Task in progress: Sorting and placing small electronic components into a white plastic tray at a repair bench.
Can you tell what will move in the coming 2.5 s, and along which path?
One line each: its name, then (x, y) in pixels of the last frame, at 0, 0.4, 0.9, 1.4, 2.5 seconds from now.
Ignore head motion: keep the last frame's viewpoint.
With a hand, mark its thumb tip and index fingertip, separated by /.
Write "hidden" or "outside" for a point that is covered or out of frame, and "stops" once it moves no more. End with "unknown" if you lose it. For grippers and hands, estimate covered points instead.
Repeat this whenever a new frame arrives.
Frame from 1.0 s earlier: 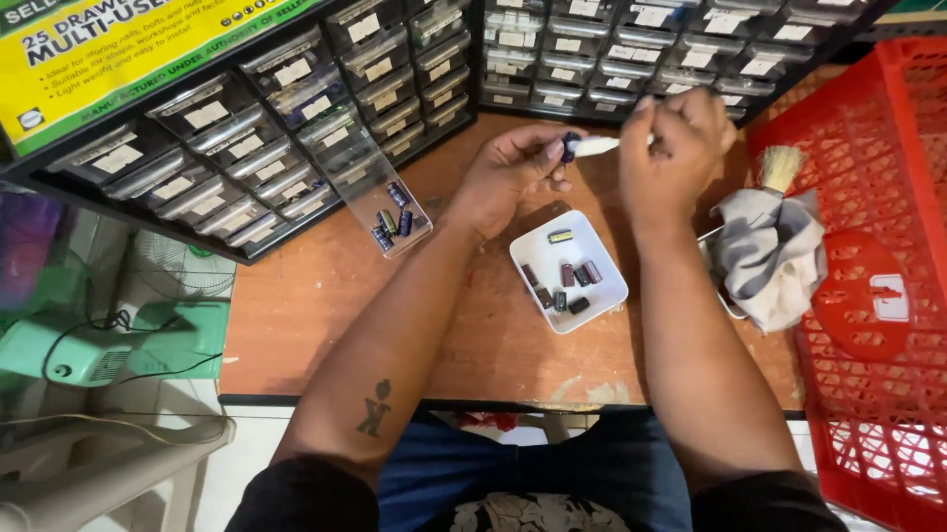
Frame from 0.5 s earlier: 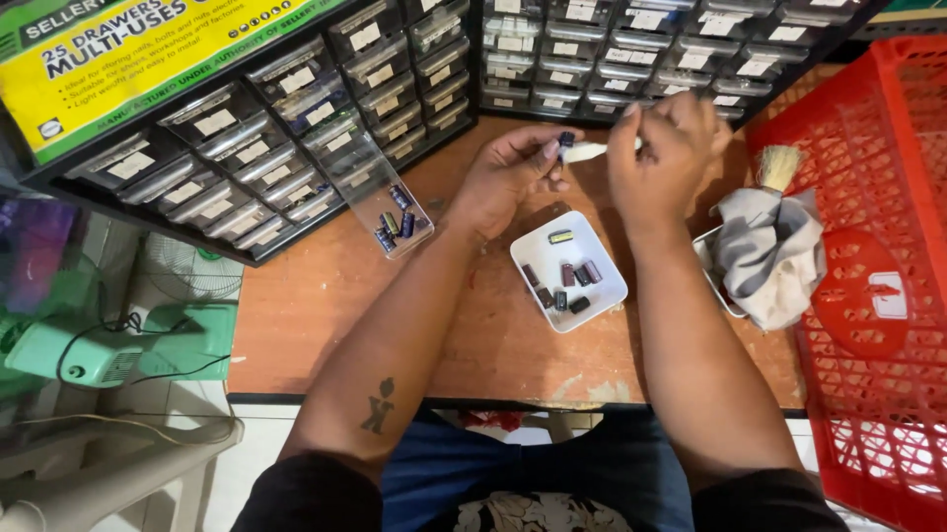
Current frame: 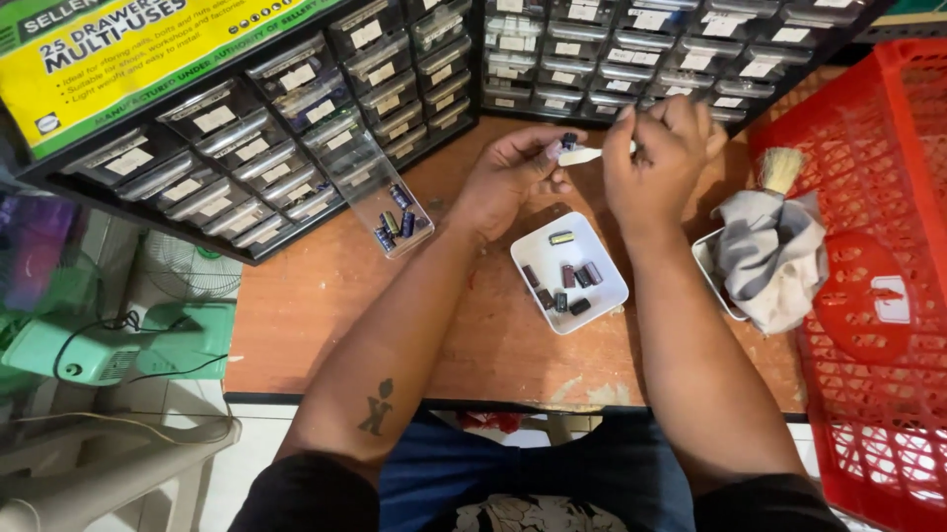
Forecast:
white toothbrush: (598, 152) (611, 144) (613, 140) (606, 146) (605, 145)
right hand: (628, 114)/(629, 144) (651, 105)/(650, 137) (652, 103)/(652, 137) (640, 109)/(640, 143) (638, 109)/(638, 146)

